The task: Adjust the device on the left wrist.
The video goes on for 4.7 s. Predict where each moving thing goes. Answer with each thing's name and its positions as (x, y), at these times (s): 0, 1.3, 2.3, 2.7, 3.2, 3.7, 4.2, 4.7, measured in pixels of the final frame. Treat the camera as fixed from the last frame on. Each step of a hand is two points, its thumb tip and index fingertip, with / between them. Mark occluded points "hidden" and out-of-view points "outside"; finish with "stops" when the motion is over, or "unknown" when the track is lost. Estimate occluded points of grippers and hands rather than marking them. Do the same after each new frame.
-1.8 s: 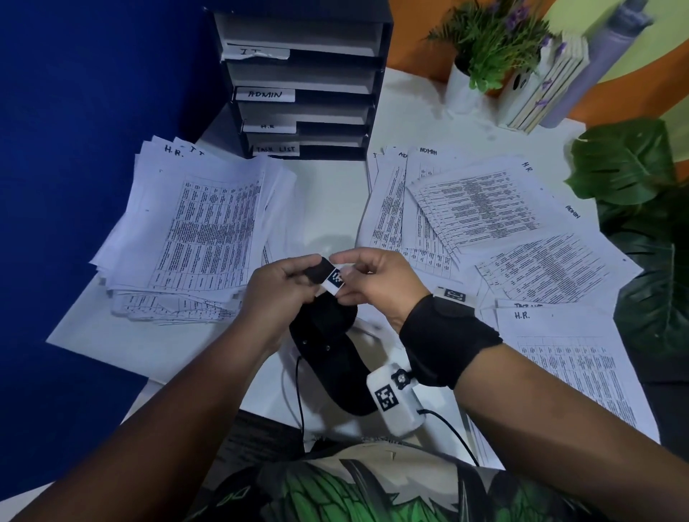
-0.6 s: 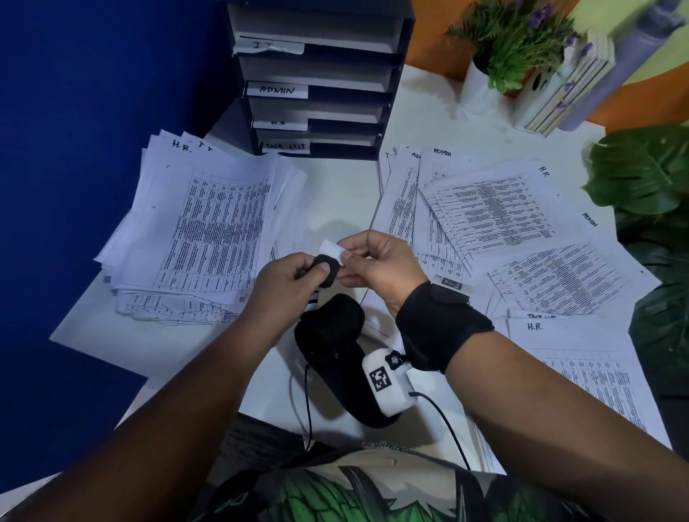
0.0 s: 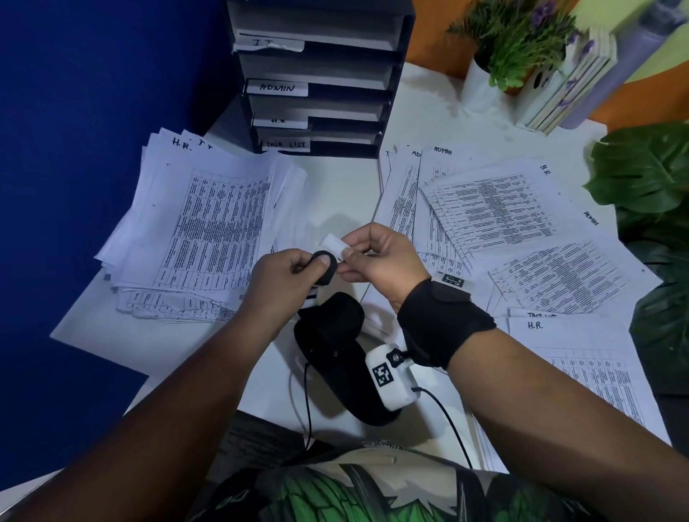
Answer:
left hand: (325, 255)/(327, 265) (331, 262)/(335, 268) (329, 260)/(327, 249) (324, 268)/(326, 237) (328, 261)/(315, 239) (332, 263)/(317, 242) (321, 257)/(313, 237) (300, 255)/(294, 243)
right hand: (345, 253)/(344, 248) (347, 256)/(341, 254) (341, 260)/(339, 259) (340, 256)/(333, 252) (343, 256)/(337, 253) (343, 259)/(338, 258) (327, 273)/(331, 262) (316, 262)/(321, 261)

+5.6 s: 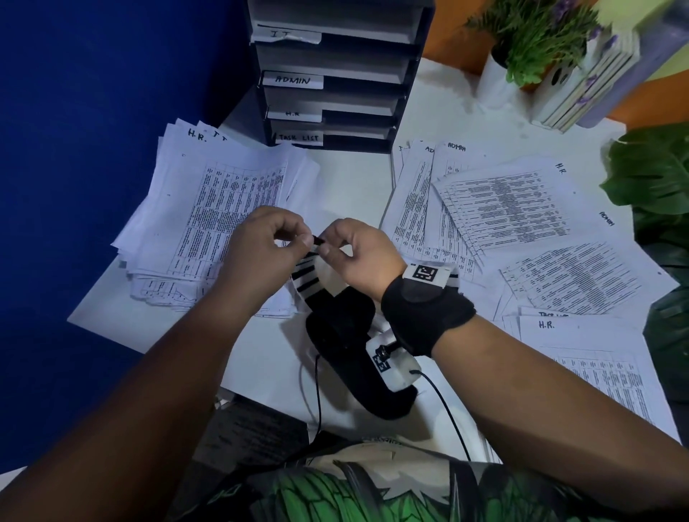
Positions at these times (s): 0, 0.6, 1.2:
left hand: (306, 237)/(309, 237) (315, 238)/(317, 236) (360, 355)/(363, 344)
right hand: (321, 246)/(319, 243) (319, 244)/(318, 235) (353, 245)/(340, 236)

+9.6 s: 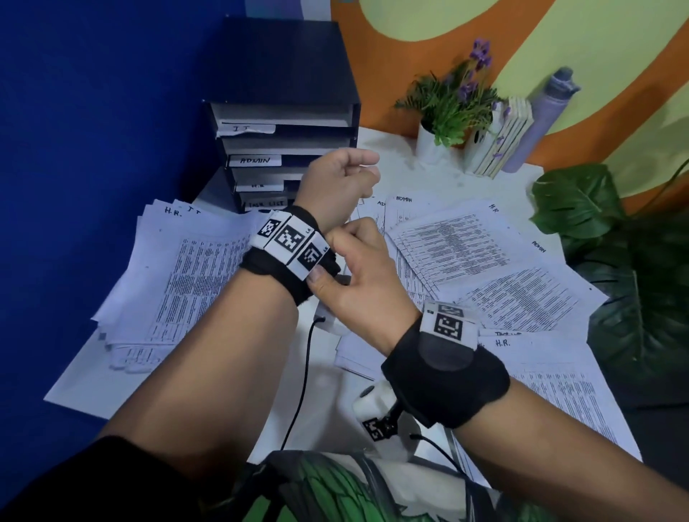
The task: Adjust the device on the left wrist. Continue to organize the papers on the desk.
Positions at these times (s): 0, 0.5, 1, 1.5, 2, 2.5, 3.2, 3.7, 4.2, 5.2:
stack of printed papers: (560, 396) (560, 396) (560, 396) (560, 396) (560, 396) (560, 396) (560, 396) (560, 396) (560, 396) (501, 428)
left hand: (375, 170)/(377, 158) (381, 171)/(387, 160) (387, 170)/(393, 158) (392, 165)/(398, 152) (388, 164)/(394, 152) (391, 171)/(396, 159) (400, 194)/(407, 183) (419, 179)/(426, 168) (432, 194)/(439, 184) (374, 353)/(358, 311)
right hand: (309, 267)/(305, 253) (322, 261)/(327, 265) (322, 262)/(324, 259) (336, 243)/(336, 247) (329, 247)/(327, 242) (331, 265)/(344, 256) (342, 272)/(341, 273) (397, 297)/(384, 268) (411, 314)/(407, 281) (557, 448)/(570, 410)

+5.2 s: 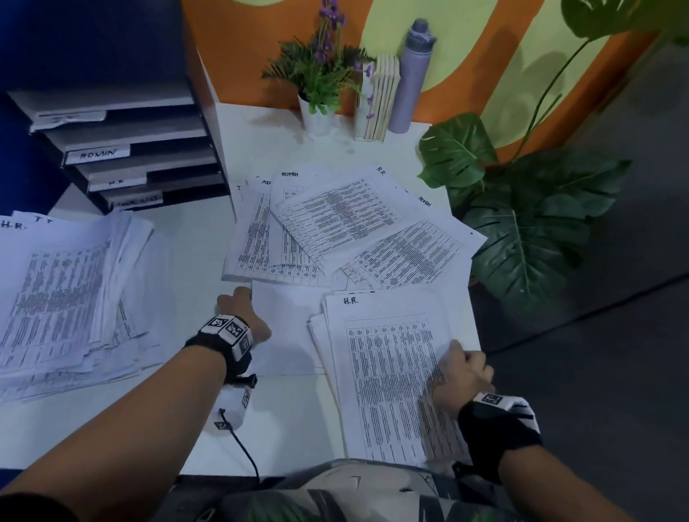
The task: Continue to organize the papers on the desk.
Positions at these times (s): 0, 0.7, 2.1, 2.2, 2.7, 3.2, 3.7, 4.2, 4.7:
stack of printed papers: (394, 379) (384, 233) (394, 274) (394, 272) (349, 252) (294, 299) (237, 311) (214, 294) (213, 311)
printed sheet marked ADMIN: hidden hidden hidden hidden hidden hidden (342, 262) (322, 261) (298, 199)
left hand: (262, 334)/(245, 296) (227, 270)/(210, 262) (213, 299)/(226, 273) (218, 292)/(227, 270) (258, 288)/(238, 250) (221, 293)/(209, 286) (192, 315)/(180, 299) (158, 302)/(152, 282) (159, 312)/(154, 300)
right hand: (439, 386)/(451, 349) (415, 258)/(421, 246) (434, 282)/(440, 278) (433, 286)/(437, 285) (393, 258)/(399, 256) (356, 294)/(357, 281) (313, 289)/(317, 277) (347, 281)/(369, 272) (342, 217)/(352, 203)

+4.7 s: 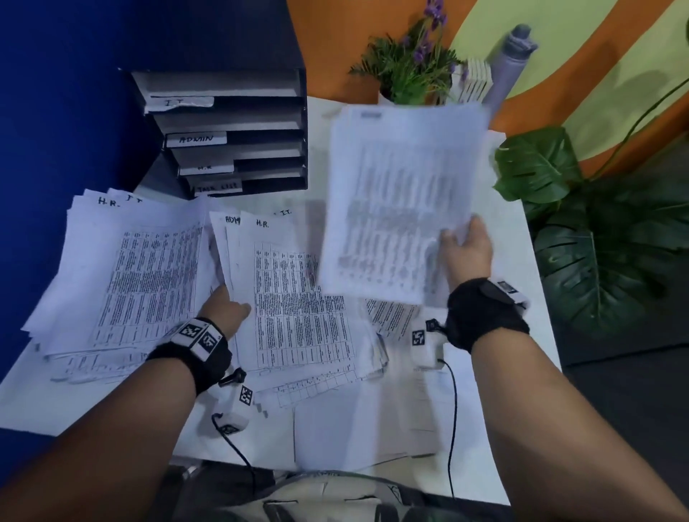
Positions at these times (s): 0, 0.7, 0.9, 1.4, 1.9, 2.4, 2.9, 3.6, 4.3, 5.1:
stack of printed papers: (296, 307) (312, 308) (310, 302) (272, 264) (351, 336) (363, 348) (328, 283) (343, 269) (337, 350) (316, 261)
printed sheet marked ADMIN: (401, 205) (315, 307) (312, 302) (266, 264) hidden hidden hidden hidden hidden hidden
printed sheet marked I.T.: (393, 317) (403, 254) (415, 240) (355, 265) (357, 342) (369, 352) (336, 292) (348, 271) (343, 353) hidden
bunch of faintly printed white sheets: hidden hidden hidden (456, 255) (456, 255) (454, 315) (458, 265) (445, 225) (377, 211) (326, 257)
left hand: (247, 303)/(238, 290) (266, 318)/(245, 293) (258, 312)/(245, 288) (250, 284)/(245, 249) (303, 335)/(295, 333) (318, 345)/(303, 346) (277, 293)/(269, 261) (300, 269)/(283, 253) (286, 275)/(265, 294) (273, 260)/(249, 230)
right hand: (449, 228)/(457, 214) (413, 280)/(423, 281) (440, 268)/(438, 270) (402, 268)/(408, 276) (446, 308)/(456, 298) (468, 334)/(478, 327) (485, 277)/(493, 277) (455, 280)/(446, 269) (413, 235)/(439, 189) (361, 255)/(380, 239)

